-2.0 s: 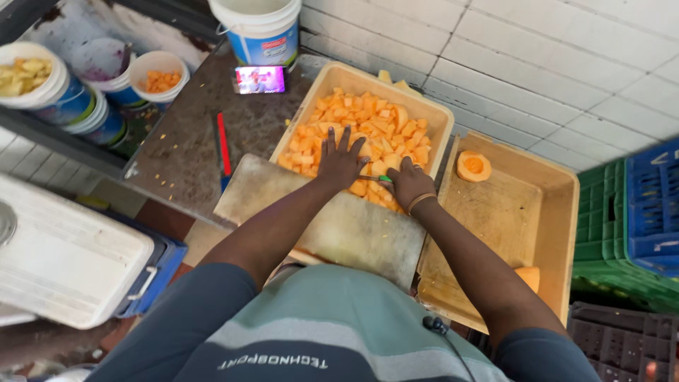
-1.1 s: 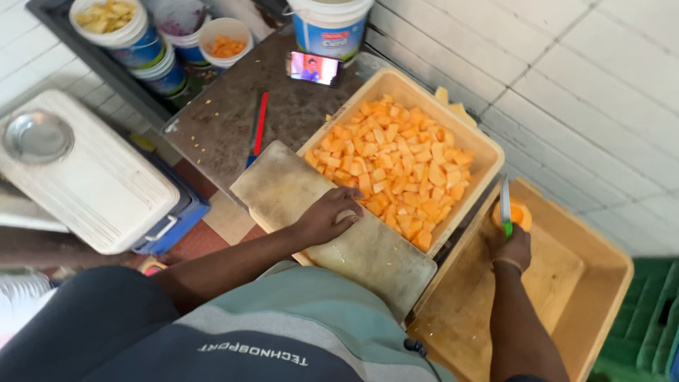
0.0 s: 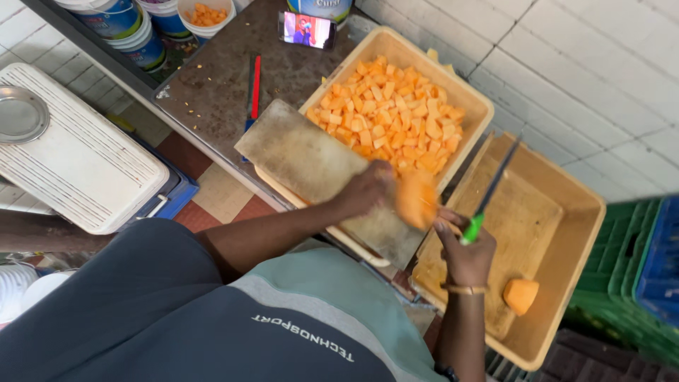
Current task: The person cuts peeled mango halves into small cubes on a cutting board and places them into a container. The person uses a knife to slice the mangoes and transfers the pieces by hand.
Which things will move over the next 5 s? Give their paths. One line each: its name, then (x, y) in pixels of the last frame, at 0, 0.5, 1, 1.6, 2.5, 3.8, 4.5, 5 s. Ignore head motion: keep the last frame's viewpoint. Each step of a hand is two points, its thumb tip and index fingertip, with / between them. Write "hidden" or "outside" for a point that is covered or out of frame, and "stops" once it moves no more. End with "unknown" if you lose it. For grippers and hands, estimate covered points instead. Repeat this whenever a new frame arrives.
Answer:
green-handled knife: (489, 194) (377, 200) (354, 193) (350, 198) (330, 166) (338, 166) (335, 161) (355, 186)
peeled orange mango half with hollow centre: (416, 199) (358, 191) (347, 178) (338, 172) (328, 158) (319, 154) (326, 158) (326, 158)
left hand: (385, 179)/(388, 175) (368, 181)/(351, 168) (341, 180)/(333, 158) (337, 166)/(341, 144) (321, 147)/(322, 132) (305, 150)/(311, 130) (307, 148)/(312, 139) (324, 180)/(338, 140)
right hand: (439, 225)/(445, 221) (373, 235)/(378, 220) (350, 231)/(359, 226) (342, 233)/(348, 227) (321, 193)/(327, 190) (329, 203)/(336, 198) (318, 196)/(329, 197) (330, 212)/(334, 215)

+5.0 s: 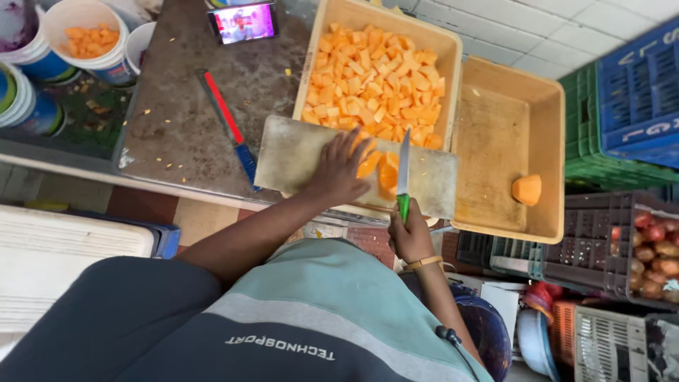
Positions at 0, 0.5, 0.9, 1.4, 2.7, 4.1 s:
green-handled knife: (403, 177) (436, 194) (422, 184) (373, 162) (375, 180) (511, 136)
peeled orange mango half with hollow centre: (382, 168) (390, 176) (381, 166) (371, 153) (380, 159) hidden
left hand: (366, 184)/(367, 141) (383, 169)/(416, 154) (377, 174)/(361, 171) (364, 158)/(354, 158) (354, 164)/(352, 150) (398, 156)/(399, 147)
right hand: (392, 211)/(395, 212) (418, 222)/(421, 220) (417, 216)/(418, 208) (379, 197)/(386, 190) (385, 203)/(390, 195) (495, 162)/(513, 162)

